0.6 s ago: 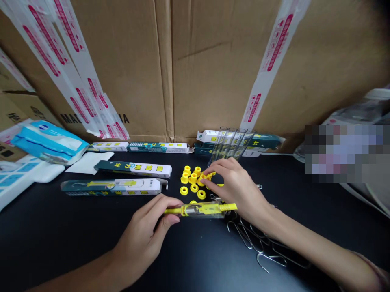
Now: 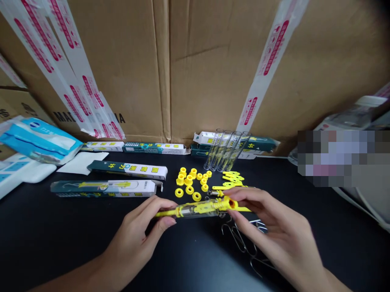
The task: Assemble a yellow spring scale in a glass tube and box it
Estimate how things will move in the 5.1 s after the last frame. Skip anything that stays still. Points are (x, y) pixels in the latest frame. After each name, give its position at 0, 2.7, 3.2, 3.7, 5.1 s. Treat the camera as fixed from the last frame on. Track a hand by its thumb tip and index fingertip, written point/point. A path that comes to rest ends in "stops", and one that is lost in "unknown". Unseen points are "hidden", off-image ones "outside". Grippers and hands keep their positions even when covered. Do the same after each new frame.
yellow flanged tube plug: (229, 204) hidden (239, 197) (228, 209) (226, 217)

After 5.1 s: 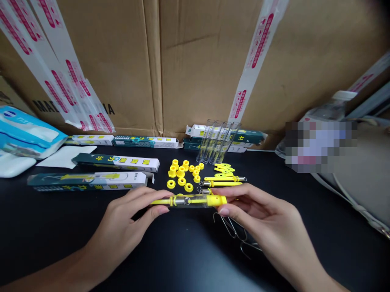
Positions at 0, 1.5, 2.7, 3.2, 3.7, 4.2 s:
clear tube with yellow spring scale insert: (178, 201) (175, 215) (175, 217) (177, 215) (177, 218) (176, 220)
yellow flanged tube plug: (216, 200) (215, 205) (208, 209) (209, 209) (209, 211) (208, 215)
left hand: (165, 204)/(172, 196) (158, 216)/(168, 220) (160, 217)/(166, 224) (169, 218)/(171, 216) (175, 224)/(171, 221) (173, 229)/(174, 221)
right hand: (215, 207)/(216, 197) (215, 196)/(211, 203) (206, 217)/(207, 200) (208, 219)/(210, 203) (207, 219)/(208, 205) (208, 222)/(209, 214)

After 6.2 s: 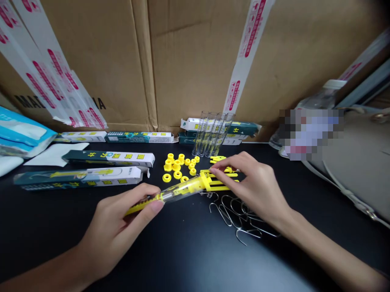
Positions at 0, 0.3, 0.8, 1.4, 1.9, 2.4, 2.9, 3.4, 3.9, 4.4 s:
clear tube with yellow spring scale insert: (165, 195) (158, 190) (162, 195) (163, 198) (166, 204) (167, 203) (167, 203) (167, 198) (173, 194) (165, 205)
yellow flanged tube plug: (200, 182) (191, 171) (197, 180) (197, 185) (201, 194) (200, 191) (201, 192) (200, 189) (211, 175) (203, 187)
small yellow adjusting nut: (193, 172) (195, 173) (201, 176) (211, 181) (213, 191) (213, 188) (212, 188) (211, 187) (222, 173) (214, 185)
left hand: (159, 200)/(160, 204) (153, 193)/(155, 200) (157, 200)/(159, 200) (159, 203)/(161, 204) (163, 209)/(163, 209) (162, 206)/(163, 209) (162, 207)/(163, 209) (160, 204)/(164, 199) (159, 207)/(165, 183) (159, 217)/(163, 195)
right hand: (215, 168)/(214, 169) (198, 173)/(201, 172) (198, 172)/(191, 166) (212, 182)/(207, 176) (213, 189)/(210, 192) (211, 192)/(209, 188) (213, 184)/(205, 171) (210, 191)/(205, 183) (218, 175)/(215, 167) (208, 188)/(205, 177)

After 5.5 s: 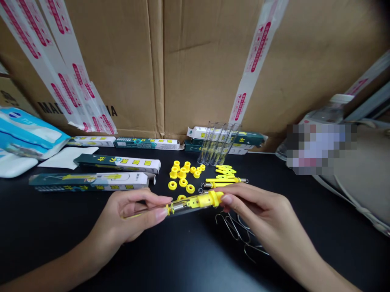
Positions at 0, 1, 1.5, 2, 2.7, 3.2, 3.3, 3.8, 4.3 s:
right hand: (218, 195)/(210, 197) (219, 193)/(218, 209) (216, 199)/(214, 201) (217, 197)/(214, 195) (218, 196)/(217, 205) (217, 196)/(215, 197) (219, 196)/(216, 200) (220, 198)/(216, 197) (218, 196)/(219, 209)

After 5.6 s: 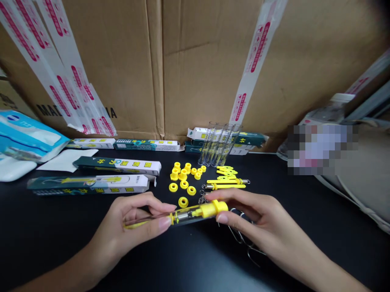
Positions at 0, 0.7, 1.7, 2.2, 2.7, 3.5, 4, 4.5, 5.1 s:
clear tube with yellow spring scale insert: (175, 218) (174, 213) (174, 217) (174, 221) (171, 215) (172, 219) (174, 209) (181, 210) (188, 209)
yellow flanged tube plug: (211, 209) (218, 200) (211, 207) (212, 213) (208, 208) (209, 211) (209, 199) (215, 192) (219, 190)
small yellow adjusting nut: (223, 208) (229, 198) (223, 206) (223, 210) (219, 206) (220, 210) (219, 197) (225, 188) (230, 185)
left hand: (174, 221)/(175, 213) (174, 214)/(174, 210) (174, 219)/(174, 214) (174, 221)/(175, 219) (169, 215)/(163, 222) (169, 217)/(162, 224) (160, 199)/(175, 207) (168, 209)/(184, 203) (180, 225)/(189, 201)
right hand: (212, 213)/(204, 198) (220, 204)/(212, 192) (218, 210)/(206, 192) (221, 202)/(222, 231) (216, 206)/(214, 205) (218, 205)/(221, 221) (217, 198)/(212, 196) (222, 187)/(215, 182) (224, 191)/(217, 175)

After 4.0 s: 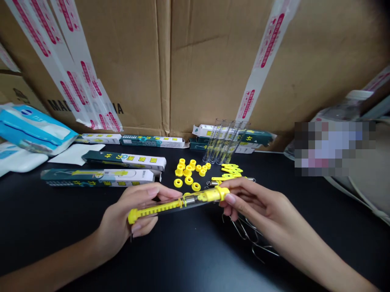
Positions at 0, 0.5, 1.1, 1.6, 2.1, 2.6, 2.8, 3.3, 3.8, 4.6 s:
clear tube with yellow spring scale insert: (180, 203) (186, 204) (193, 203) (192, 206) (191, 207) (189, 207) (192, 200) (190, 204) (191, 206) (190, 207)
yellow flanged tube plug: (214, 194) (220, 187) (225, 186) (225, 192) (225, 192) (225, 191) (227, 185) (223, 190) stops
small yellow adjusting nut: (225, 193) (230, 184) (236, 181) (237, 188) (237, 189) (237, 188) (239, 182) (235, 187) stops
left hand: (166, 192)/(180, 201) (174, 202)/(189, 197) (186, 218)/(194, 196) (184, 211)/(193, 203) (183, 210)/(191, 202) (180, 199)/(194, 204) (173, 189)/(193, 193) (178, 203)/(192, 197) (177, 206)/(193, 198) (177, 204)/(193, 204)
right hand: (222, 193)/(217, 192) (228, 183)/(220, 178) (230, 187)/(222, 172) (228, 191)/(217, 179) (229, 191)/(216, 180) (231, 188)/(219, 177) (233, 182)/(223, 172) (227, 191)/(219, 175) (230, 189)/(220, 176) (229, 189)/(219, 179)

